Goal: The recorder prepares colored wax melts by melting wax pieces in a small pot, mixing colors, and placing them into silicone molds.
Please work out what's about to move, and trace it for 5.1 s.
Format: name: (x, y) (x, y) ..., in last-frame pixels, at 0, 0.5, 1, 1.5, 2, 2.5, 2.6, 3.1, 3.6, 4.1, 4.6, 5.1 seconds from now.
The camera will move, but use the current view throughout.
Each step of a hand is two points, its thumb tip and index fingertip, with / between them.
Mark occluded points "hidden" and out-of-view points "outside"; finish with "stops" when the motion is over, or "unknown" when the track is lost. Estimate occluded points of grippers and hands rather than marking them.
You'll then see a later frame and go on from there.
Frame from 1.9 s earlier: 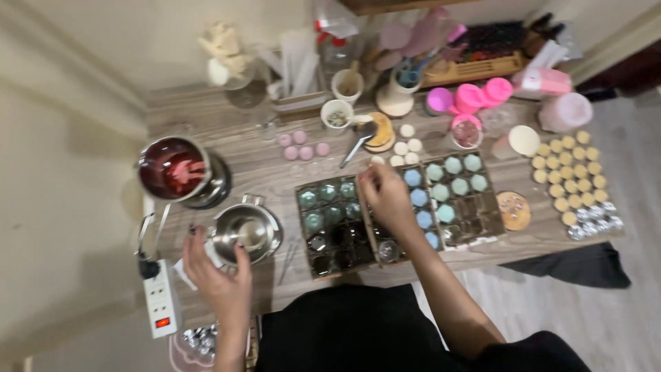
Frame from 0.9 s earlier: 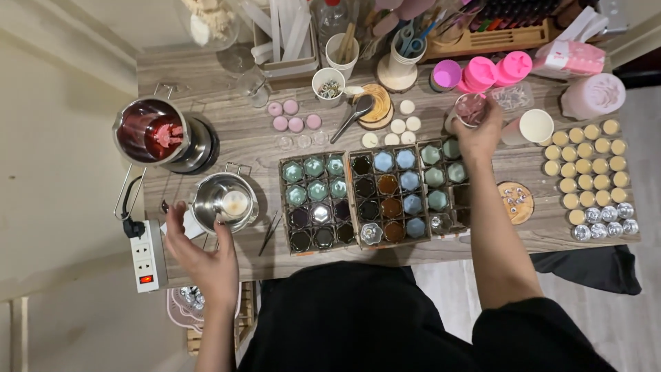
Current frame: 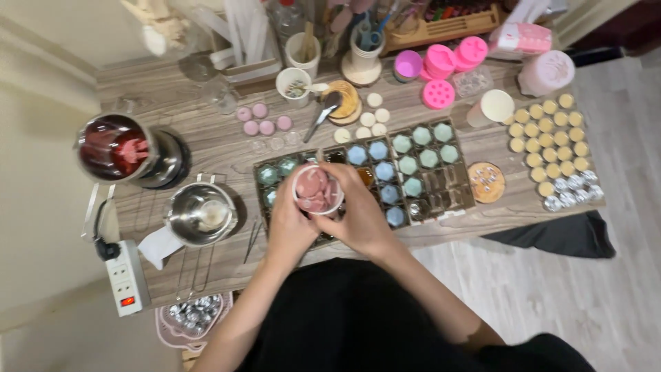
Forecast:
white paper cup (wax scrap cup): (317, 190) (264, 201) (246, 205) (239, 206) (239, 207) (220, 223) (218, 224) (213, 224) (214, 225) (214, 221) (152, 242) outside
pink wax pieces: (317, 190) (260, 202) (238, 207) (230, 209) (229, 211) (209, 227) (207, 229) (200, 230) (199, 232) (196, 229) (105, 265) outside
left hand: (331, 207)/(307, 167) (288, 212)/(256, 179) (271, 213)/(236, 183) (269, 215)/(228, 185) (273, 212)/(228, 187) (257, 225)/(209, 202) (255, 226)/(207, 203) (251, 226)/(201, 206) (251, 226)/(202, 206) (251, 223)/(204, 201) (204, 233)/(141, 221) (68, 227)/outside
right hand: (312, 218)/(322, 164) (270, 235)/(266, 167) (259, 229)/(252, 172) (259, 225)/(250, 171) (265, 206)/(263, 167) (309, 170)/(292, 186) (304, 175)/(286, 193) (290, 183)/(272, 204) (296, 180)/(283, 196) (301, 182)/(290, 195) (242, 180)/(230, 183) (204, 197)/(197, 203)

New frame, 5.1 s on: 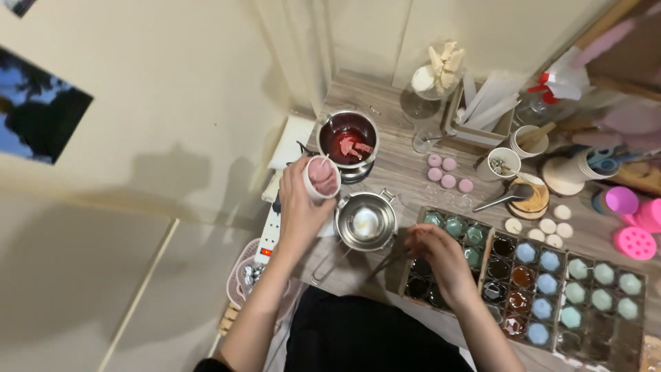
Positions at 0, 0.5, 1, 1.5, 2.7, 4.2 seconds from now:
white paper cup (wax scrap cup): (321, 179) (319, 139) (317, 128) (322, 122) (345, 128) (352, 124)
pink wax pieces: (323, 177) (348, 148) stops
left hand: (334, 198)/(308, 158) (314, 159)/(321, 119) (305, 134)/(325, 111) (310, 134)/(332, 106) (329, 131)/(354, 116) (338, 128)/(359, 109)
right hand: (425, 232)/(411, 232) (432, 254)/(426, 248) (435, 255)/(433, 250) (434, 256)/(434, 250) (414, 268)/(418, 257) (400, 271)/(406, 259)

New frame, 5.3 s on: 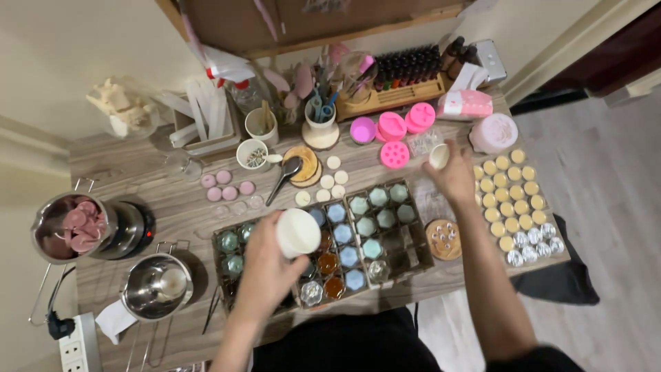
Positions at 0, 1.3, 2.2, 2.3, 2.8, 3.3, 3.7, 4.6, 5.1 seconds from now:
white paper cup (wax scrap cup): (296, 232) (415, 155) (347, 120) stops
empty white paper cup: (439, 158) (435, 130) hidden hidden hidden hidden hidden hidden hidden
magenta silicone cupcake mold: (362, 129) (349, 147) (315, 212) (313, 209) (323, 203) (337, 211) (395, 212) (386, 242) (472, 213)
blue silicone cupcake mold: hidden hidden hidden hidden hidden hidden hidden (407, 215) (398, 242)
stack of silicone cupcake molds with orange one: (360, 136) (349, 153) (314, 216) (313, 212) (322, 206) (336, 214) (389, 215) (372, 238) (369, 252)
round wooden coaster with wick tabs: (444, 239) (444, 239) (444, 239) (444, 239) (440, 231) (422, 185) stops
left hand: (303, 255)/(278, 213) (345, 155)/(340, 153) (307, 222)/(309, 217) (306, 219)/(309, 213) (316, 212)/(319, 206) (329, 220)/(331, 208) (377, 214)/(375, 203) (379, 216)/(385, 214) (371, 225)/(381, 228)
right hand: (423, 170)/(445, 142) (404, 163)/(433, 133) (347, 143)/(342, 112) (358, 149)/(362, 124) (448, 238)/(465, 236) (428, 196)/(446, 188) (414, 212)/(415, 188) (398, 236)/(400, 227) (473, 220)/(477, 220)

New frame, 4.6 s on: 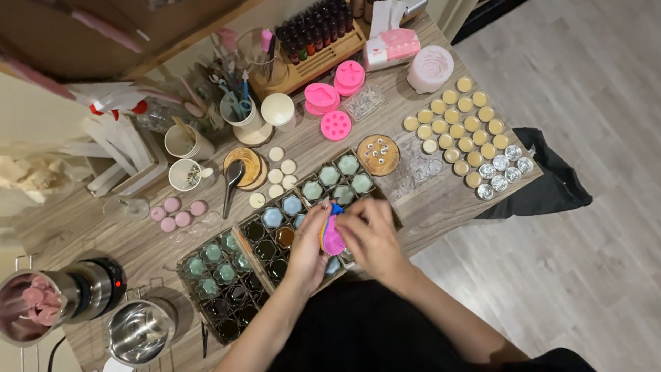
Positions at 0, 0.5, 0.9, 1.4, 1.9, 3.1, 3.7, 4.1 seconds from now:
magenta silicone cupcake mold: (334, 236) (438, 166) (429, 162) (428, 175) stops
blue silicone cupcake mold: (336, 210) (331, 244) (329, 241) (328, 238) (328, 244) (452, 203) stops
yellow silicone cupcake mold: hidden hidden hidden hidden hidden (316, 235) (335, 244) (332, 251)
stack of silicone cupcake molds with orange one: (325, 231) (325, 247) (324, 242) (327, 244) (323, 247) (316, 240) (332, 248) (329, 255)
left hand: (323, 208)/(333, 202) (315, 221)/(332, 218) (315, 220)/(333, 218) (307, 220)/(335, 216) (310, 222)/(331, 219) (303, 212)/(322, 218) (324, 220)/(337, 223) (322, 227)/(332, 225)
right hand: (340, 229)/(339, 219) (441, 173)/(446, 172) (431, 179)/(441, 173) (408, 193)/(416, 180) (332, 233)/(328, 220) (461, 211)/(461, 211) (348, 233)/(346, 221) (338, 243)/(340, 229)

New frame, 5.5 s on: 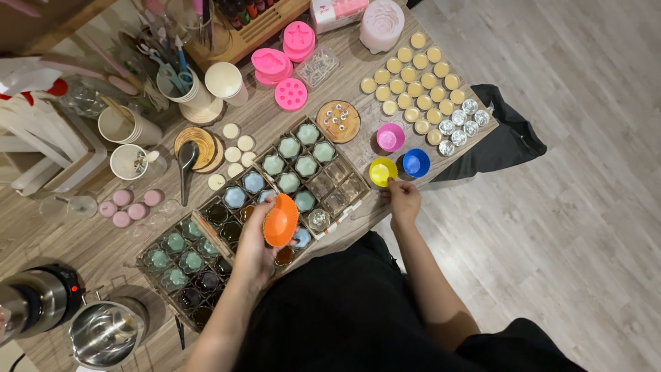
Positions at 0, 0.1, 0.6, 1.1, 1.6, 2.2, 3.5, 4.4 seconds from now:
stack of silicone cupcake molds with orange one: (280, 221) (283, 221) (310, 240) (286, 115) (254, 99) stops
pink tissue pack: (340, 11) (340, 11) (340, 11) (340, 11) (340, 11) (340, 11) (286, 62) (243, 196)
pale pink rose silicone mold: (381, 25) (381, 25) (381, 25) (381, 25) (381, 25) (381, 25) (381, 25) (365, 13)
left hand: (267, 202)/(282, 203) (267, 202)/(282, 202) (292, 207)/(311, 206) (257, 218)/(278, 201) (208, 235)/(233, 226) (176, 232)/(226, 228) (210, 201)/(225, 184) (213, 209)/(228, 201)
right hand: (392, 180)/(394, 186) (394, 181)/(395, 189) (308, 243)/(302, 209) (299, 105)/(293, 95) (275, 97)/(280, 89) (333, 89)/(330, 91) (309, 82)/(304, 57) (375, 9)/(383, 25)

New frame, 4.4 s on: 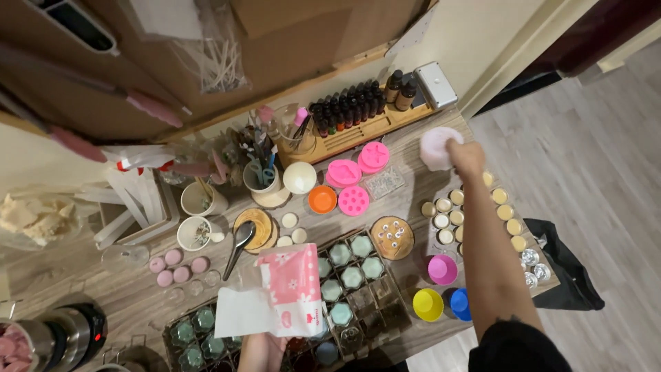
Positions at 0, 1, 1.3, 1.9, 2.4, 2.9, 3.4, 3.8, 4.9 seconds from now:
pink tissue pack: (289, 290) (280, 286) (289, 286) (453, 175) (436, 160) (428, 158) stops
pale pink rose silicone mold: (440, 148) (408, 139) (405, 135) (405, 135) (405, 135) (405, 135) (405, 135) hidden hidden
left hand: (260, 302)/(274, 293) (251, 308)/(261, 295) (263, 300)/(272, 286) (321, 291)/(333, 294) (200, 340)/(217, 342) outside outside outside outside
right hand: (449, 145)/(453, 157) (412, 137)/(411, 149) (407, 157)/(413, 154) (468, 183)/(481, 173) (443, 161)/(451, 159) (368, 279)/(365, 273) (273, 337)/(278, 336) outside outside

